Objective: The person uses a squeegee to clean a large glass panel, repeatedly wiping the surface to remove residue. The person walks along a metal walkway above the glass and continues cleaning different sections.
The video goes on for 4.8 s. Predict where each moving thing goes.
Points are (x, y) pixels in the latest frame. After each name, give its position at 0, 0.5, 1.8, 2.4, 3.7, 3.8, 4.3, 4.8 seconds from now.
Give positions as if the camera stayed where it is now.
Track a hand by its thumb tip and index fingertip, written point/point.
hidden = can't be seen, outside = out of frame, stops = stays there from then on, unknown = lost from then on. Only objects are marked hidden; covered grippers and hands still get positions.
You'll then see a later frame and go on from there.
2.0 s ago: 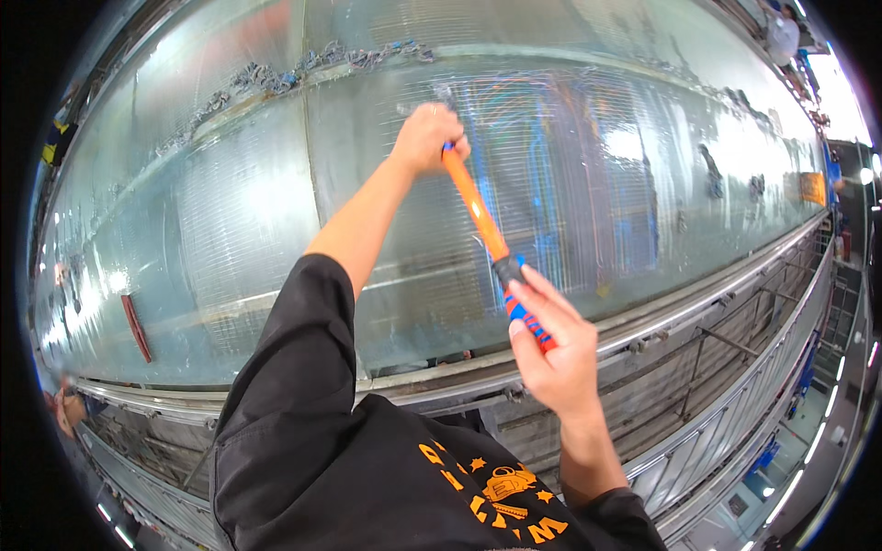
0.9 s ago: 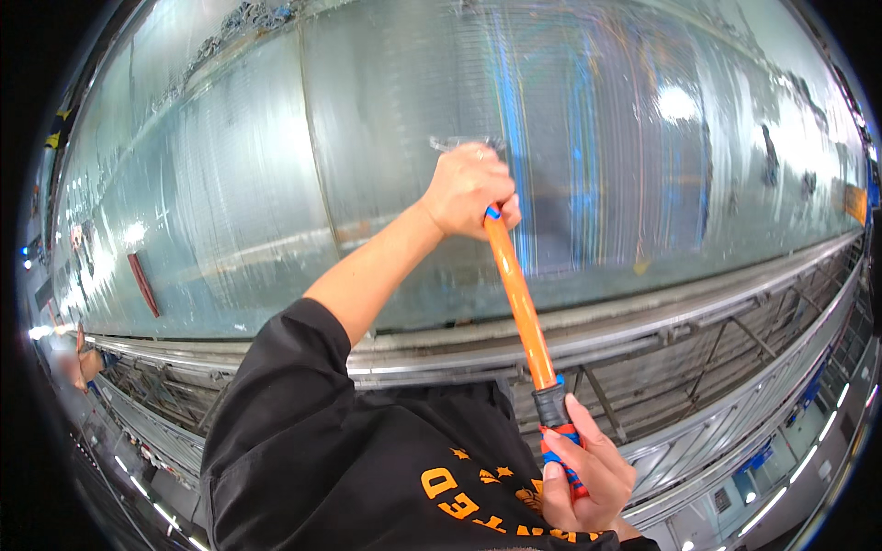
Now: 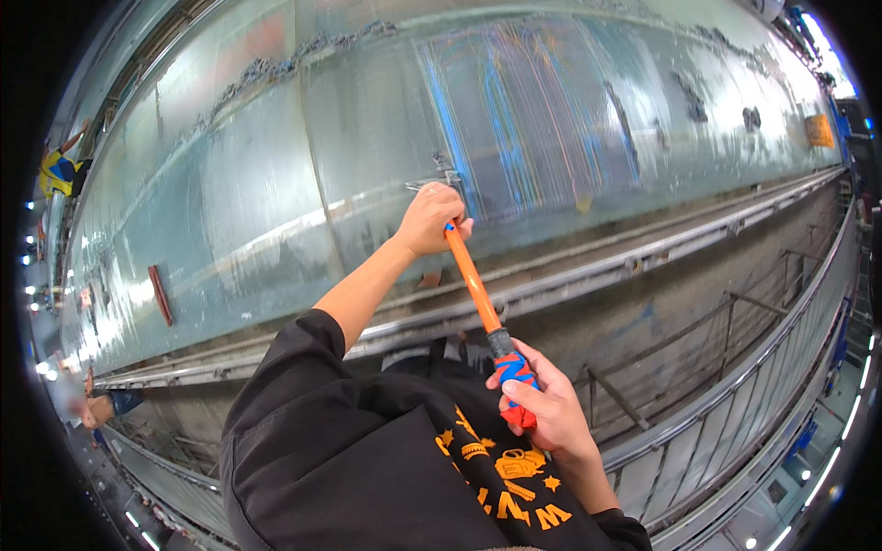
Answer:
orange-handled scraper squeegee: (471, 277) (501, 332) (489, 342) (488, 298) (495, 323) (502, 340) (486, 239) (434, 67)
left hand: (467, 224)/(452, 223) (487, 281)/(474, 274) (492, 292)/(468, 274) (482, 236)/(466, 247) (489, 253)/(474, 264) (496, 269)/(482, 280) (473, 187)/(461, 197) (429, 46)/(419, 51)
right hand: (508, 384)/(509, 341) (547, 448)/(553, 397) (517, 460)/(508, 449) (530, 424)/(520, 407) (536, 453)/(526, 440) (539, 465)/(528, 452) (548, 359)/(530, 339) (474, 124)/(456, 112)

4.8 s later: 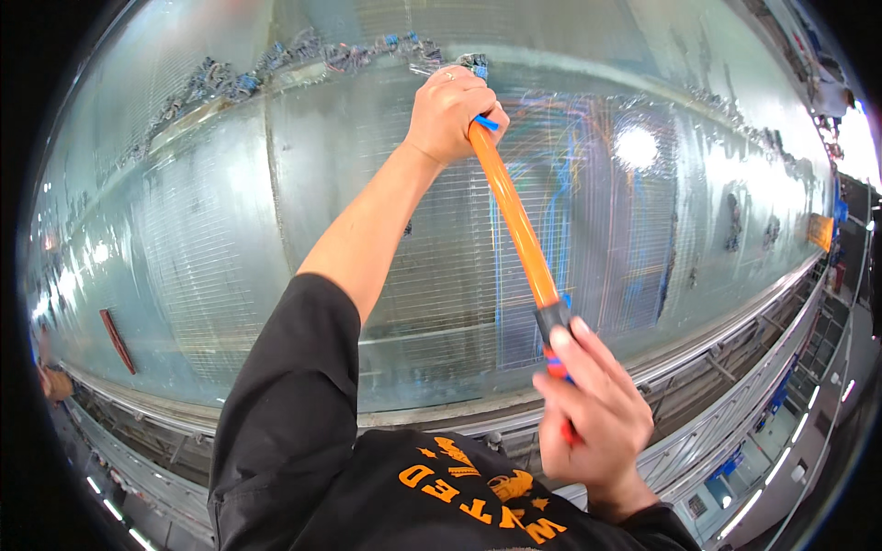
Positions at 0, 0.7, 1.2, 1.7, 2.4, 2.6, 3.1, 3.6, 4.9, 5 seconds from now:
orange-handled scraper squeegee: (511, 209) (505, 467) (473, 482) (485, 493) (510, 483) (520, 464) (545, 260) (522, 379) (553, 380) (559, 318)
left hand: (494, 110)/(478, 120) (501, 385)/(486, 398) (449, 412)/(435, 426) (482, 428)/(458, 432) (511, 405)/(488, 415) (519, 381)/(496, 394) (527, 159)/(500, 172) (518, 263)/(494, 276) (538, 284)/(520, 296) (534, 212)/(516, 228)
right hand: (555, 400)/(541, 381) (527, 542)/(523, 537) (514, 535)/(519, 527) outside outside outside/(539, 550) (597, 450)/(588, 437) (548, 503)/(552, 492) (589, 508)/(589, 496) (603, 479)/(601, 462)

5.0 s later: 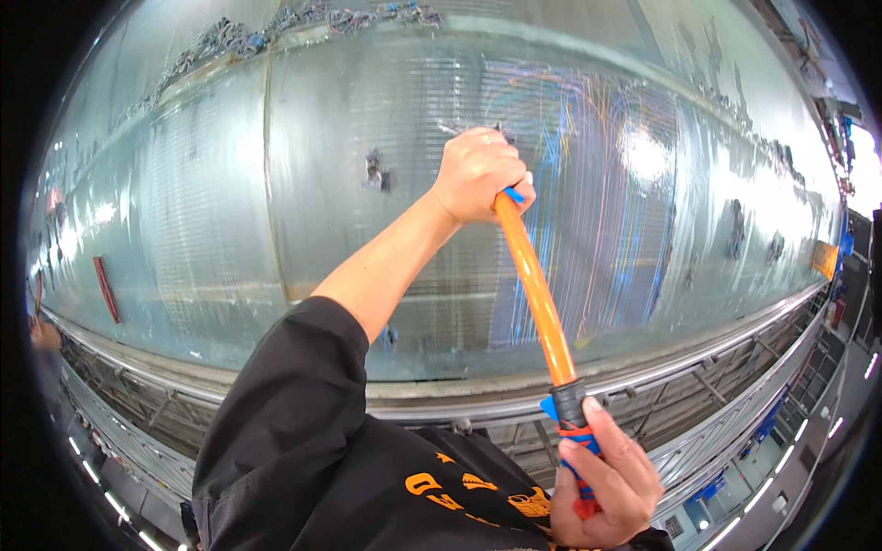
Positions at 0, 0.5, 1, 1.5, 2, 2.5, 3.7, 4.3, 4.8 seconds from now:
orange-handled scraper squeegee: (531, 275) (522, 299) (496, 476) (512, 451) (537, 237) (533, 282) (542, 240) (491, 424) (508, 472)
left hand: (518, 173)/(497, 186) (518, 179)/(499, 189) (504, 396)/(484, 404) (513, 367)/(492, 377) (529, 146)/(508, 154) (535, 179)/(512, 186) (526, 135)/(503, 149) (499, 314)/(476, 327) (520, 391)/(497, 395)
right hand: (568, 471)/(565, 448) (535, 460)/(536, 447) outside/(505, 548) outside (571, 428)/(572, 426) (542, 451)/(547, 433) (597, 446)/(588, 432) (488, 529)/(502, 517) (513, 550)/(509, 547)

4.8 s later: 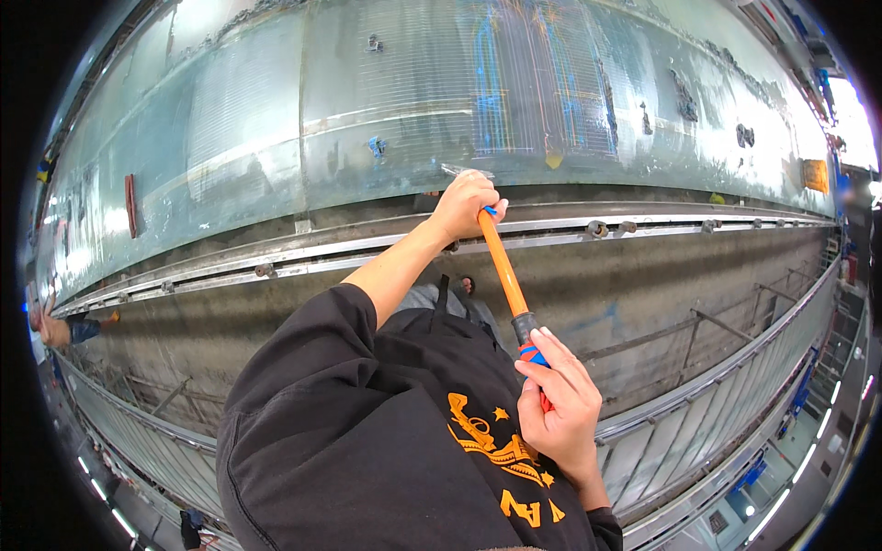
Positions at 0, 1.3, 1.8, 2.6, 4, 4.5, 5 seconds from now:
orange-handled scraper squeegee: (503, 267) (518, 244) (514, 200) (486, 7) (527, 136) (495, 19) (507, 89)
left hand: (502, 204)/(480, 210) (504, 202)/(487, 206) (501, 165)/(484, 170) outside (510, 119)/(494, 122) (489, 13)/(473, 15) (497, 66)/(482, 70)
right hand: (534, 384)/(525, 366) (572, 367)/(577, 350) (584, 305)/(583, 296) (527, 29)/(513, 20) (608, 200)/(610, 195) (535, 35)/(537, 31) (538, 167)/(551, 140)

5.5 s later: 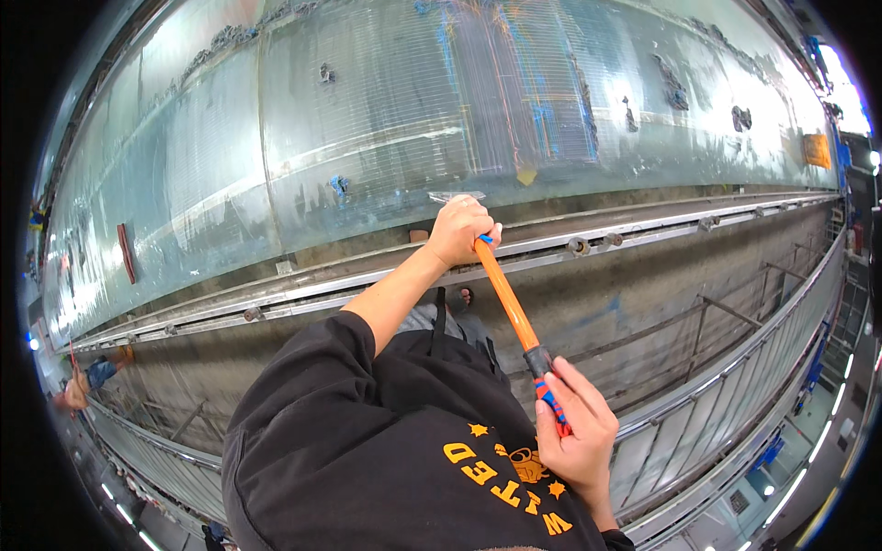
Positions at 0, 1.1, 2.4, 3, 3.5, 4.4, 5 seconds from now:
orange-handled scraper squeegee: (504, 293) (478, 33) (498, 245) (481, 83) (475, 46) (464, 54) (450, 185)
left hand: (496, 226)/(476, 235) (466, 18)/(451, 22) (483, 199)/(467, 210) (473, 62)/(457, 72) (465, 37)/(452, 43) (465, 56)/(451, 58) (439, 144)/(421, 154)
right hand: (545, 407)/(551, 382) (532, 62)/(524, 49) (587, 346)/(572, 332) (569, 128)/(553, 117) (546, 49)/(535, 44) (516, 37)/(508, 36) (601, 277)/(598, 290)

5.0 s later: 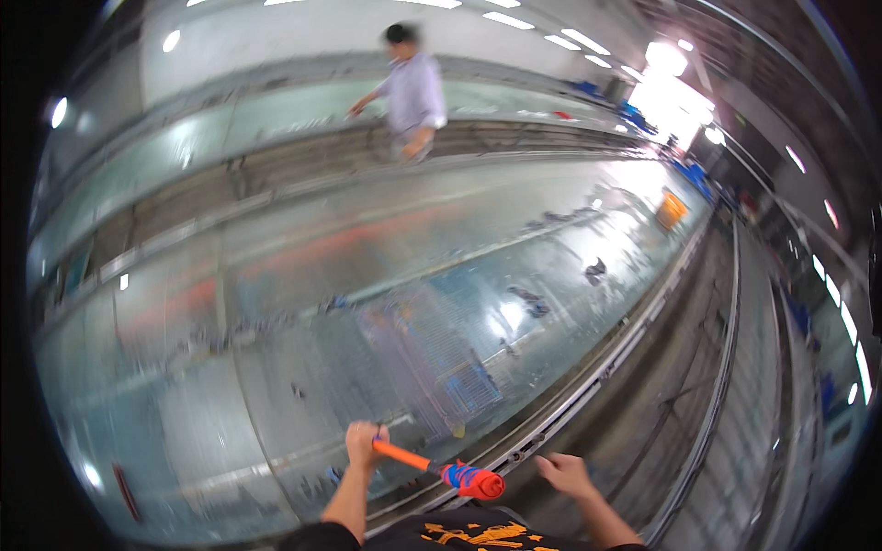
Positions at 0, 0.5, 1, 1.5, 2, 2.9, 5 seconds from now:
orange-handled scraper squeegee: (404, 456) (402, 461) (569, 440) (571, 432) (479, 408) (580, 481) (354, 450)
left hand: (384, 431)/(375, 441) (431, 441)/(423, 444) (590, 420)/(574, 432) (569, 414)/(557, 426) (480, 398)/(469, 412) (546, 453)/(548, 474) unknown
right hand: (538, 462)/(544, 470) (542, 547)/outside outside outside (586, 451)/(582, 454) (595, 450)/(602, 454) (412, 498)/(404, 482)

